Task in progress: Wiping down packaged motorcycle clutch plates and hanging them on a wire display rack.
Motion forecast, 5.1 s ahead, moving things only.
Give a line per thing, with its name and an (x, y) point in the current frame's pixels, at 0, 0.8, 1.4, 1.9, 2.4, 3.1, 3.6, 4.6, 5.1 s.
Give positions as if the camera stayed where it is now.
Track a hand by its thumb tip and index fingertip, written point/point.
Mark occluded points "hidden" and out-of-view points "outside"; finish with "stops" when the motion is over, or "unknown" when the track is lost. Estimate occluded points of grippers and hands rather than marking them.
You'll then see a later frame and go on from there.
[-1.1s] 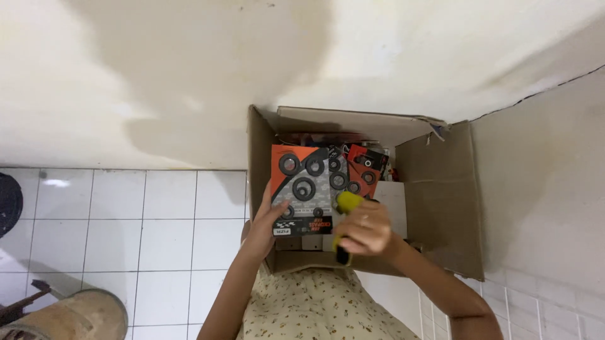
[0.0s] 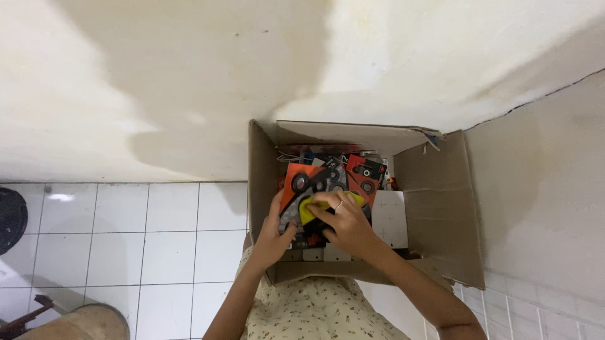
orange and grey package of ring seals: (307, 205) (302, 205) (295, 200) (295, 201) (308, 209) (309, 213) (312, 215) (308, 213) (305, 208)
yellow and black wiping cloth: (323, 208) (314, 210) (327, 209) (324, 204) (321, 207) (324, 208) (332, 203) (333, 200) (320, 218)
left hand: (294, 222)/(287, 187) (294, 221)/(284, 188) (288, 217)/(273, 187) (286, 218)/(267, 180) (296, 227)/(285, 184) (300, 231)/(288, 187) (303, 233)/(294, 188) (300, 234)/(288, 190) (297, 227)/(283, 187)
right hand: (325, 227)/(310, 204) (323, 226)/(312, 206) (327, 218)/(319, 194) (325, 220)/(319, 197) (321, 221)/(316, 196) (324, 221)/(319, 200) (331, 213)/(326, 191) (334, 210)/(328, 188) (321, 230)/(313, 211)

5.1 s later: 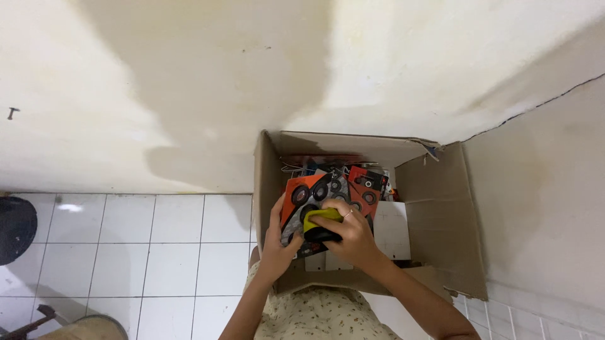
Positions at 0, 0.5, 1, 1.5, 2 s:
orange and grey package of ring seals: (307, 214) (305, 212) (303, 211) (296, 206) (303, 211)
yellow and black wiping cloth: (321, 225) (317, 220) (334, 220) (324, 231) (303, 244)
left hand: (299, 234)/(286, 194) (300, 232)/(285, 192) (293, 232)/(276, 191) (288, 225)/(267, 194) (281, 215)/(283, 198)
right hand: (322, 236)/(315, 218) (318, 237)/(311, 212) (335, 230)/(319, 212) (327, 237)/(319, 219) (313, 260)/(299, 234)

